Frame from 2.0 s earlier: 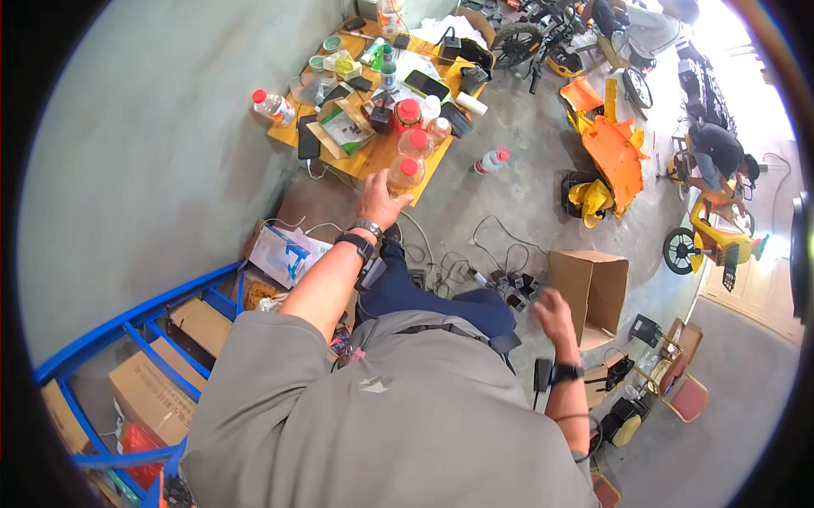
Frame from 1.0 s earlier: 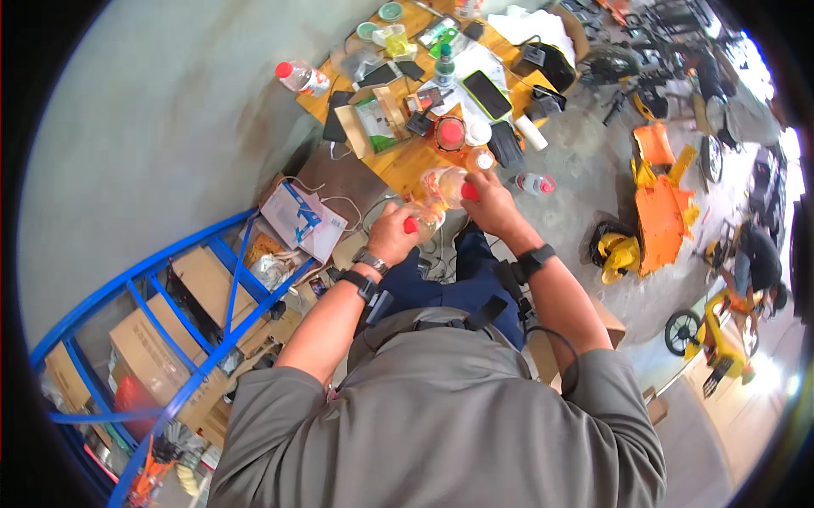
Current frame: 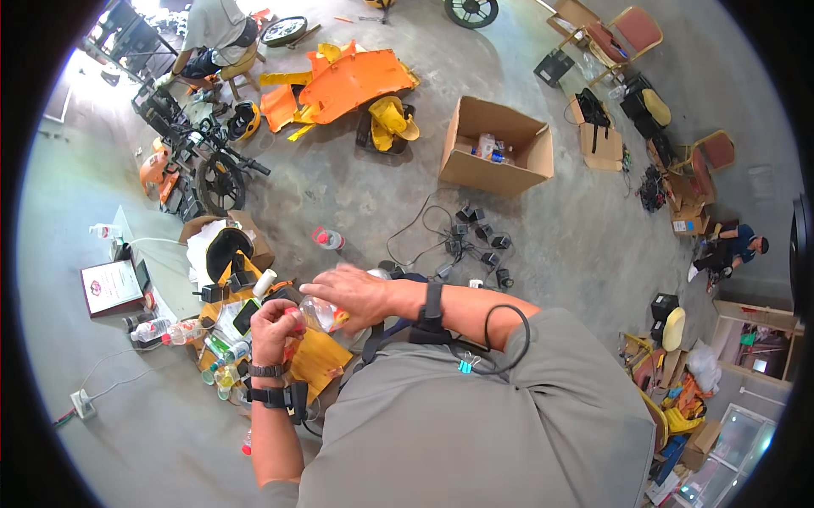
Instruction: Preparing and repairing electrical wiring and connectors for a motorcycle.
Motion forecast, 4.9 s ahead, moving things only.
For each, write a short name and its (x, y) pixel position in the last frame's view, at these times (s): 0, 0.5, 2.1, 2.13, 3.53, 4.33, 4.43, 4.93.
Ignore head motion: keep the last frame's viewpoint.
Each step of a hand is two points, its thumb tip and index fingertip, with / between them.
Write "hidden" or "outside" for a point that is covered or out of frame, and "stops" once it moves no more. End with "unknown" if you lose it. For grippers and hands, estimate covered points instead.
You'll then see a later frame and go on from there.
clear red-capped bottle with colorful label: (318, 314) (476, 132) hidden hidden hidden hidden hidden hidden
wide red drink bottle: (267, 360) (267, 360) (242, 334) (243, 334) (333, 304) (490, 155) stops
left hand: (296, 314)/(295, 307) (299, 370)/(300, 370) (255, 341)/(242, 348) (255, 337)/(241, 345) (301, 323)/(283, 287) (295, 345)/(265, 331) (292, 341)/(273, 331) (273, 336)/(262, 330)
right hand: (350, 321)/(317, 285) (478, 140)/(494, 115) (428, 236)/(432, 230) (427, 238)/(431, 231) (327, 277)/(319, 260) (496, 266)/(500, 252) (484, 274)/(488, 261) (443, 257)/(447, 246)

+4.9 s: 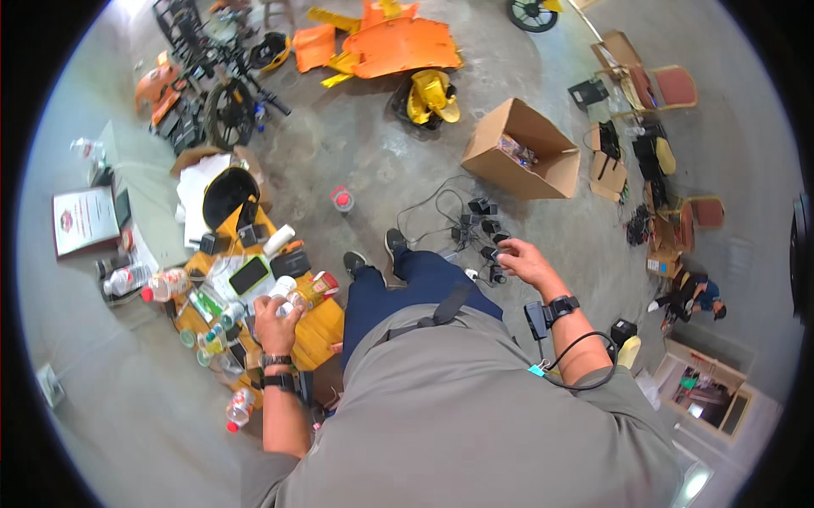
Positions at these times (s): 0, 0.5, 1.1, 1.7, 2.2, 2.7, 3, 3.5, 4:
small white plastic bottle: (281, 291) (464, 131) (544, 129) hidden hidden hidden hidden hidden hidden
white-capped bottle with yellow and red label: (309, 293) (534, 154) hidden hidden hidden hidden hidden hidden hidden
clear bottle with blue label: (259, 117) (259, 117) (259, 117) (259, 117) (259, 117) (259, 117) (233, 125) (234, 122) (248, 126)
left hand: (298, 309)/(284, 301) (495, 151)/(488, 129) (324, 214)/(310, 217) (325, 279)/(324, 283) (467, 299)/(462, 303) (369, 234)/(372, 243) (358, 241)/(361, 248) (342, 244)/(346, 249) (333, 243)/(338, 247)
right hand: (501, 258)/(501, 247) (511, 268)/(510, 262) (505, 244)/(501, 242) (425, 137)/(424, 135) (275, 134)/(271, 125) (267, 141)/(260, 132) (275, 139)/(264, 133) (267, 146)/(263, 134) (277, 146)/(275, 140)

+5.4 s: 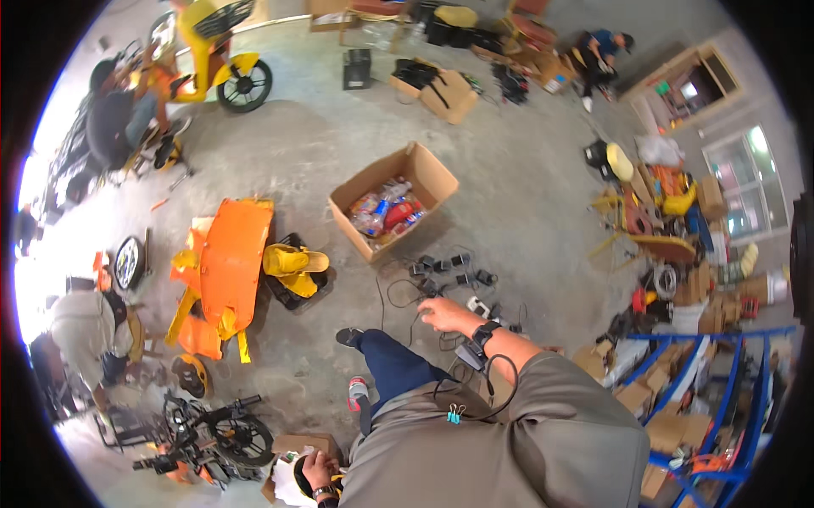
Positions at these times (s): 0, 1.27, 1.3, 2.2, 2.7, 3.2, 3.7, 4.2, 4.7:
left hand: (321, 451)/(324, 450) (380, 427)/(379, 425) (382, 424)/(381, 422) (562, 213)/(552, 214) (529, 146)/(521, 149) (540, 137)/(534, 142) (558, 162)/(554, 168) (520, 195)/(515, 200) (548, 222)/(547, 225)
right hand: (425, 317)/(421, 307) (552, 419)/(552, 419) (554, 419)/(555, 418) (610, 247)/(612, 253) (619, 211)/(619, 211) (606, 157)/(609, 163) (569, 102)/(571, 106) (545, 98)/(546, 100) (491, 79)/(492, 80)

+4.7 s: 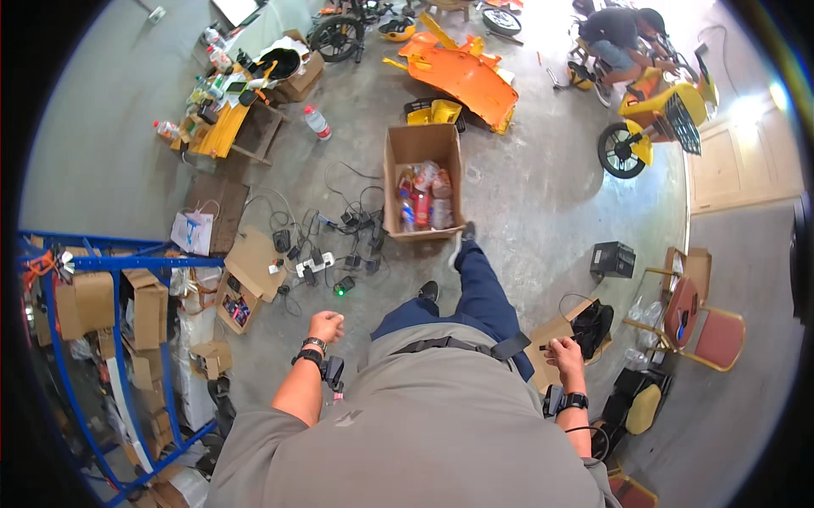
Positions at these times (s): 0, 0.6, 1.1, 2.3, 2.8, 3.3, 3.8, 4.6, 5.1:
left hand: (343, 316)/(343, 317) (374, 362)/(373, 363) (420, 458)/(418, 457) outside outside outside outside outside outside
right hand: (552, 341)/(551, 344) (561, 319)/(561, 325) (520, 324)/(528, 324) (346, 492)/(346, 490) outside/(348, 507) outside outside outside (375, 495)/(378, 494)

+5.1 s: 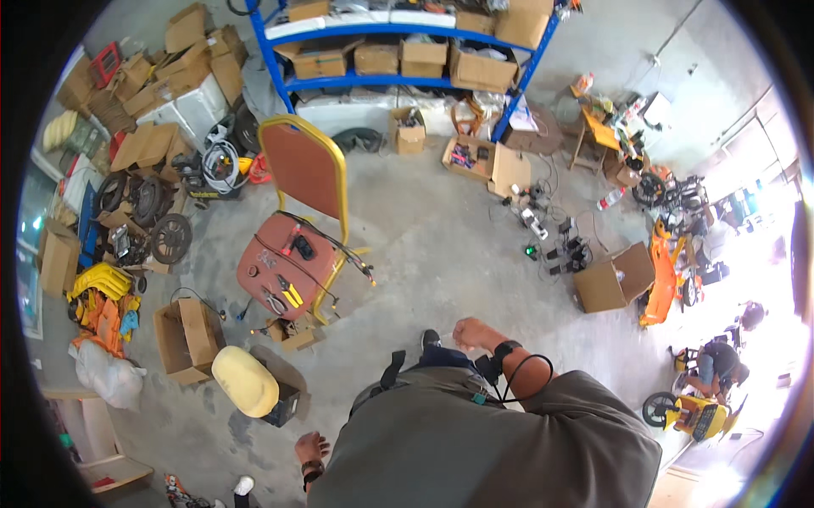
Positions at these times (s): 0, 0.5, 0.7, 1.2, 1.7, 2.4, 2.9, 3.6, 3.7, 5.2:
red padded chair with gold frame: (298, 229) (298, 229) (298, 229) (298, 229) (298, 229) (298, 229) (286, 211) (281, 202) (280, 204) (300, 229)
left hand: (315, 435)/(317, 434) (360, 357)/(358, 363) (371, 325)/(369, 332) (377, 255)/(376, 266) (362, 222)/(359, 231) (348, 200)/(358, 208) (319, 137)/(303, 159) (303, 145)/(295, 152) (303, 146)/(296, 154) (247, 185)/(255, 187)
right hand: (457, 337)/(456, 341) (526, 310)/(524, 312) (532, 317)/(533, 324) (532, 247)/(532, 251) (511, 207)/(509, 209) (423, 94)/(421, 97) (353, 98)/(355, 96) (294, 91)/(295, 93) (293, 91)/(295, 93) (173, 190)/(176, 192)

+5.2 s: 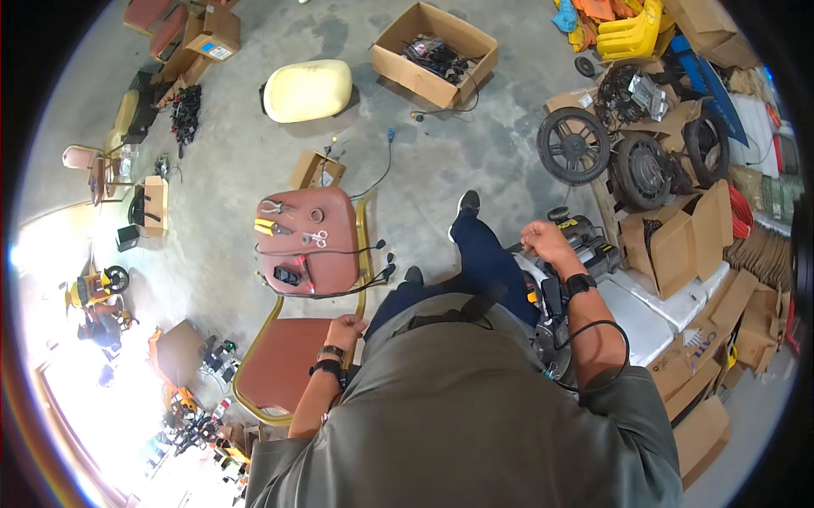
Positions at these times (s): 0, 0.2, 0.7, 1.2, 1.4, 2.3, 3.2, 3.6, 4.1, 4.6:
clear white-capped water bottle: hidden hidden (410, 18) (417, 51) (431, 29) outside (525, 184) (514, 345) (403, 475) (309, 456)
left hand: (364, 319)/(360, 319) (368, 279)/(366, 279) (410, 220)/(414, 225) (478, 240)/(482, 241) (487, 214)/(489, 220) outside (559, 199)/(530, 222) (545, 323)/(517, 355) (451, 444)/(441, 455) (346, 452)/(331, 452)
right hand: (530, 238)/(524, 236) (542, 190)/(537, 190) (468, 32)/(463, 20) (438, 51)/(430, 44) (445, 40)/(445, 44) outside (475, 129)/(453, 143) (487, 322)/(471, 317) (380, 462)/(372, 457) (299, 457)/(289, 450)

